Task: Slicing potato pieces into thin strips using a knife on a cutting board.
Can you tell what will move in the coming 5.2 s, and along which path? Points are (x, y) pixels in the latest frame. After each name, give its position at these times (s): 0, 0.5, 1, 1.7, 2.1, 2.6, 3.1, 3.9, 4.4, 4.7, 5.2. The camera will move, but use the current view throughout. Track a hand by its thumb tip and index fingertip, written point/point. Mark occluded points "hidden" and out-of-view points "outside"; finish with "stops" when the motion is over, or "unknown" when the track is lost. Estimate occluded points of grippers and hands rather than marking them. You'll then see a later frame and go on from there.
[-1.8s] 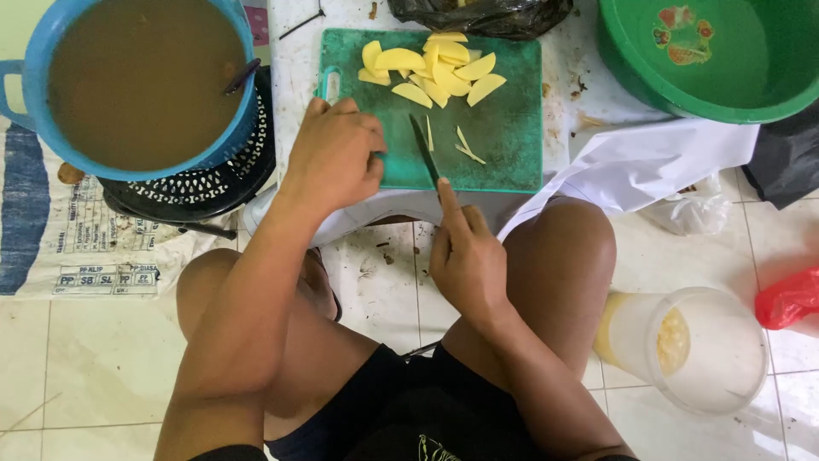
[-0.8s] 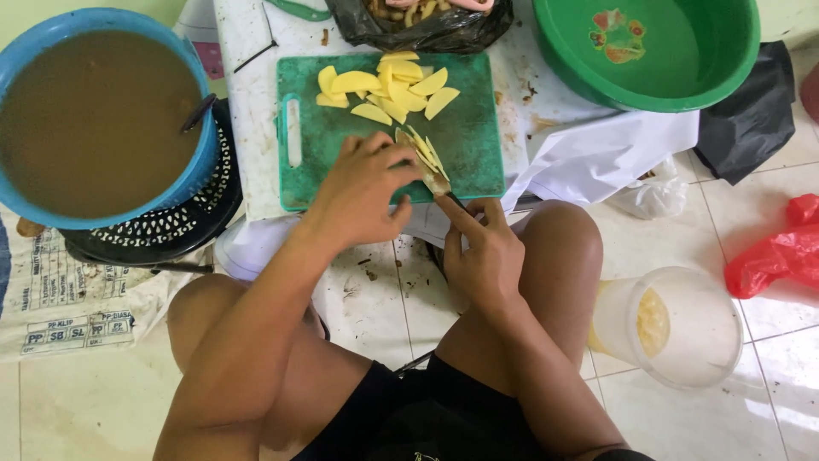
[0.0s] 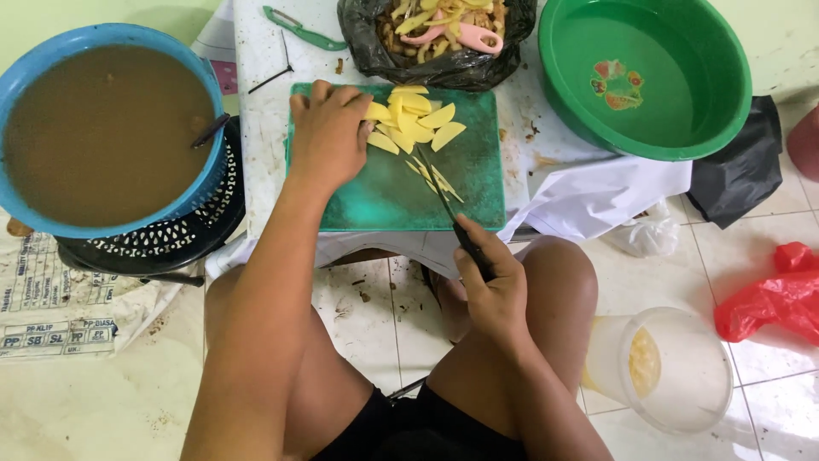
black-handled kitchen knife: (450, 211) (450, 206) (445, 210) (391, 212) (383, 216) (379, 216) (379, 214) (382, 221) stops
half-moon potato slice: (374, 111) (366, 105) (368, 140) (370, 193) (368, 204) stops
left hand: (367, 126)/(367, 102) (343, 122)/(363, 91) (351, 117)/(350, 96) (355, 208)/(357, 201) (359, 210)/(360, 210) (356, 207)/(359, 203) (357, 207)/(361, 203) (360, 208)/(356, 213) stops
right hand: (460, 258)/(460, 221) (462, 254)/(464, 213) (461, 254)/(461, 216) (411, 252)/(398, 217) (407, 255)/(387, 220) (406, 263)/(382, 224) stops

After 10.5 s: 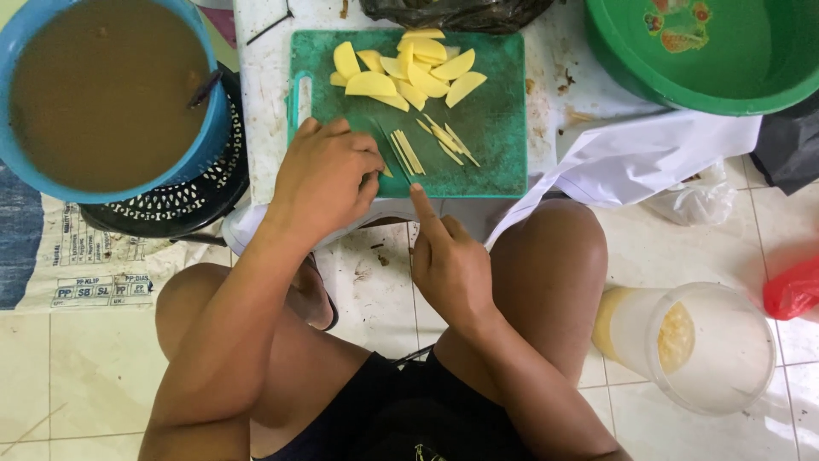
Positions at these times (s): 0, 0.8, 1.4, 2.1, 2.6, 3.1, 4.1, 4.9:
black-handled kitchen knife: (408, 178) (393, 179) (415, 168) (390, 176) (404, 170) (390, 180) (385, 168) (395, 183)
right hand: (431, 231)/(412, 185) (416, 232)/(398, 186) (433, 221)/(416, 174) (412, 228)/(395, 181) (424, 223)/(407, 175) (415, 233)/(396, 184) (409, 221)/(391, 175) (419, 232)/(402, 187)

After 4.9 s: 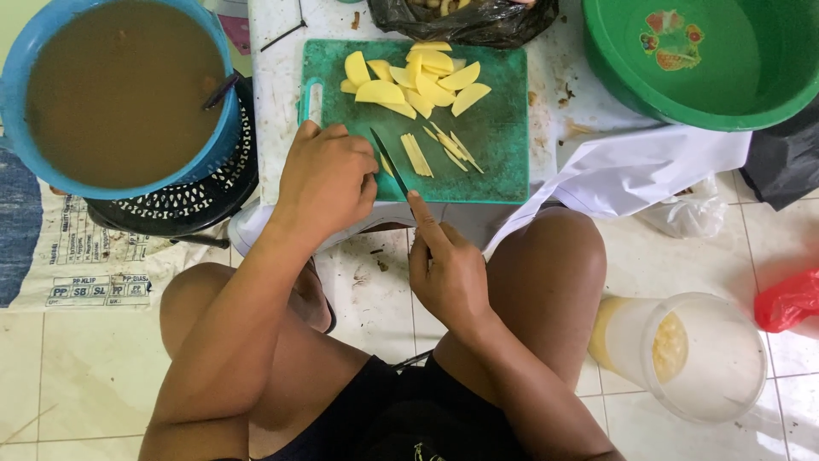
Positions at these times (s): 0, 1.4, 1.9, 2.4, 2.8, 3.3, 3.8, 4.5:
black-handled kitchen knife: (403, 187) (394, 191) (421, 189) (431, 184) (506, 167) (472, 184) (464, 181) (443, 177)
half-moon potato slice: (385, 164) (381, 165) (411, 164) (422, 151) (422, 151) (422, 151) hidden hidden
half-moon potato slice: (380, 92) (380, 92) (380, 92) (380, 92) (405, 84) (414, 89) (408, 98) (401, 151)
bundle of thin potato strips: (416, 155) (416, 155) (416, 155) (416, 155) (416, 155) (416, 155) (463, 141) (473, 133)
left hand: (370, 171)/(369, 175) (329, 151)/(342, 146) (385, 183)/(406, 168) (382, 136)/(408, 125) (398, 101)/(402, 70) (390, 103)/(408, 86) (395, 106)/(396, 97) (386, 152)/(382, 132)
right hand: (425, 234)/(410, 190) (422, 238)/(401, 197) (446, 227)/(419, 199) (449, 234)/(438, 198) (514, 219)/(524, 175) (491, 231)/(491, 190) (481, 230)/(477, 184) (461, 221)/(450, 181)

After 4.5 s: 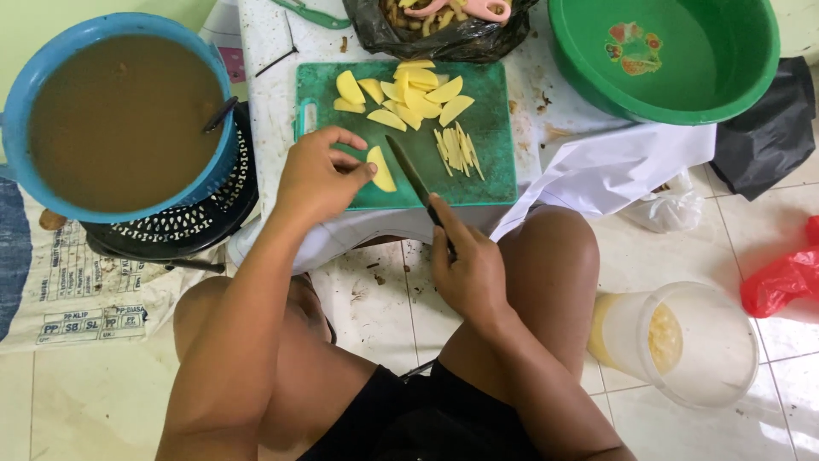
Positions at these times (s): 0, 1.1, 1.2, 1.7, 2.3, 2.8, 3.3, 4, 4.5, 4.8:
black-handled kitchen knife: (422, 192) (397, 194) (395, 193) (395, 192) (408, 193) (393, 193) (387, 183) (394, 193) (392, 193) (387, 181)
left hand: (367, 171)/(363, 153) (372, 179)/(377, 173) (371, 178)/(374, 175) stops
right hand: (441, 232)/(429, 195) (415, 243)/(400, 199) (412, 244)/(397, 200) (416, 245)/(398, 196) (426, 244)/(411, 200) (412, 246)/(396, 200) (407, 237)/(392, 187) (413, 244)/(398, 200) (408, 245)/(396, 197) (407, 235)/(392, 185)

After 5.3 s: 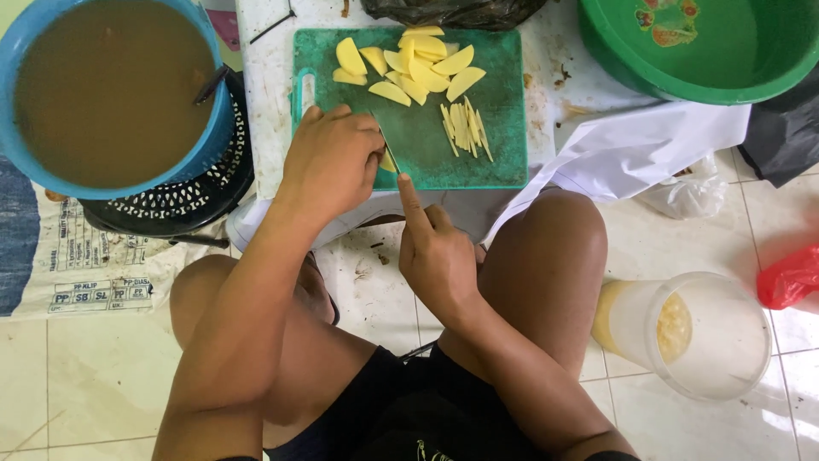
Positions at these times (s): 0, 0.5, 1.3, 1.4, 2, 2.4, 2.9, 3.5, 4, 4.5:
black-handled kitchen knife: (398, 170) (394, 170) (394, 171) (394, 171) (388, 161) (413, 163) (393, 171) (406, 159) (397, 168) (389, 171)

